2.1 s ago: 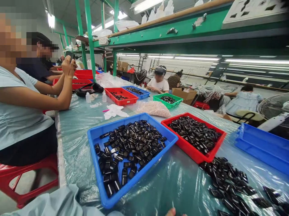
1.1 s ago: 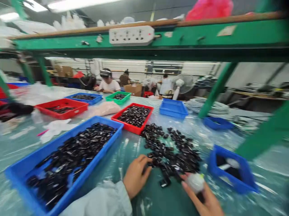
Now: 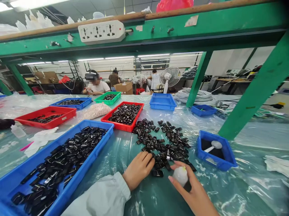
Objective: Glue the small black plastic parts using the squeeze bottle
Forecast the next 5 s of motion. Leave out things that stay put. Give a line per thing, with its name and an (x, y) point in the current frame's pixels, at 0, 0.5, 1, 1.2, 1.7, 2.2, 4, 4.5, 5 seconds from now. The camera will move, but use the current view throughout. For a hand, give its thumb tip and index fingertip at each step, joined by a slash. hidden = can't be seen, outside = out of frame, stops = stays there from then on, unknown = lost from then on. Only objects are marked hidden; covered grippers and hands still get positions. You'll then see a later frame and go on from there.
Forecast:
left hand: (150, 161)/(154, 158) (162, 153)/(160, 150) (167, 160)/(165, 159) (172, 158)/(169, 158) (175, 166)/(172, 168) (174, 165)/(172, 167) (137, 177)/(138, 174) (142, 174)/(139, 175) (137, 176)/(137, 179)
right hand: (173, 173)/(175, 162) (113, 202)/(115, 204) outside (116, 199)/(130, 180) (116, 215)/(126, 186) (115, 214)/(127, 186) (112, 173)/(99, 172) unknown

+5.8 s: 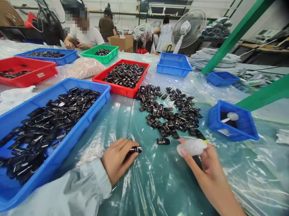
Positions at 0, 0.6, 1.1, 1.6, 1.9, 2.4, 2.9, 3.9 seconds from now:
translucent squeeze bottle with yellow nozzle: (192, 148) (184, 146) (183, 148) (185, 148) (185, 147) (185, 148) (188, 148) (192, 145)
small black plastic part: (135, 150) (140, 153) (147, 143) (145, 146) (146, 147) (143, 146) stops
left hand: (136, 151)/(139, 147) (140, 154)/(145, 149) (149, 144)/(150, 140) (150, 147)/(153, 142) (150, 148)/(152, 140) (149, 148)/(151, 145) (147, 144)/(147, 142) (148, 145)/(146, 148)
right hand: (184, 150)/(189, 142) (174, 147)/(182, 142) (177, 149)/(181, 144) (179, 149)/(181, 142) (179, 148)/(181, 141) (178, 150)/(177, 143) (181, 148)/(181, 142) (184, 145)/(182, 140)

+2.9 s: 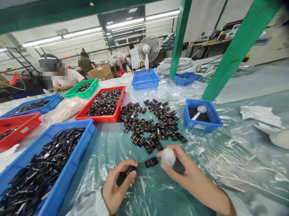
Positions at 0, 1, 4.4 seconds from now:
small black plastic part: (129, 171) (128, 173) (137, 181)
left hand: (134, 169)/(135, 166) (134, 170)/(135, 173) (140, 184)/(143, 169)

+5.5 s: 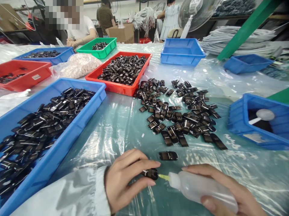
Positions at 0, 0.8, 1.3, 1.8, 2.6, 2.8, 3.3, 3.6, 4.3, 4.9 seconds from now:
translucent squeeze bottle with yellow nozzle: hidden (202, 155) (202, 155) (202, 155) (202, 155) (202, 155) (202, 155) (202, 155) (204, 159) (201, 197)
small black plastic part: (150, 173) (130, 145) (133, 155) (139, 172) (147, 188) (147, 193) (114, 167) hidden hidden hidden
small black plastic part: hidden hidden hidden hidden hidden hidden hidden hidden (155, 131) (141, 163)
left hand: (154, 177)/(161, 163) (130, 145)/(135, 145) (136, 159)/(140, 152) (141, 176)/(147, 168) (151, 203)/(155, 184) (150, 210)/(156, 190) (119, 195)/(126, 166) (116, 151)/(114, 129) (150, 132)/(152, 130) (135, 167)/(140, 159)

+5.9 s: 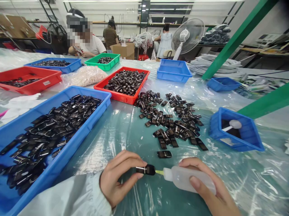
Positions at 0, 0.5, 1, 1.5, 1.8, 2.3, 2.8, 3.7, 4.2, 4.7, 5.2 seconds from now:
translucent squeeze bottle with yellow nozzle: (190, 179) (191, 181) (192, 182) (191, 182) (190, 183) (189, 182) (188, 181) (188, 150) stops
small black plastic part: (146, 170) (147, 172) (148, 174) (146, 172) (148, 172) (146, 173) (145, 173) (126, 144) (125, 144) (132, 153) (134, 156)
left hand: (140, 171)/(148, 166) (140, 174)/(148, 167) (141, 175)/(150, 169) (140, 173)/(150, 170) (139, 170)/(149, 170) (140, 175)/(148, 168) (139, 175)/(148, 169) (125, 147)/(129, 140) (125, 147)/(129, 141) (129, 156)/(136, 147) (128, 158)/(137, 149)
right hand: (189, 170)/(180, 167) (190, 170)/(181, 171) (189, 170)/(183, 174) (188, 174)/(182, 171) (188, 176)/(181, 171) (188, 176)/(179, 171) (187, 174)/(179, 172) (189, 171)/(193, 164) (143, 137)/(140, 136) (140, 149)/(140, 154) (139, 151)/(140, 155)

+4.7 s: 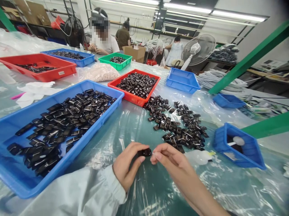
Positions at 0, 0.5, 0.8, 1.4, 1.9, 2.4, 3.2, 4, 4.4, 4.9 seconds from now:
small black plastic part: (145, 152) (147, 156) (149, 158) (157, 175) hidden hidden hidden hidden hidden hidden
small black plastic part: hidden hidden hidden hidden hidden hidden (147, 147) (139, 150) (139, 148) (133, 150)
left hand: (143, 155)/(150, 148) (142, 157)/(151, 150) (144, 158)/(153, 151) (147, 184)/(164, 167) (133, 133)/(135, 122) (153, 120)/(153, 116) (145, 148)/(148, 144) (139, 149)/(139, 145) (139, 146)/(138, 147) (135, 146)/(130, 152)
right hand: (155, 150)/(154, 155) (155, 151)/(155, 156) (155, 153)/(156, 154) (160, 173)/(156, 178) (213, 161)/(219, 148) (188, 158)/(186, 152) (186, 158)/(184, 153) (184, 160)/(183, 153) stops

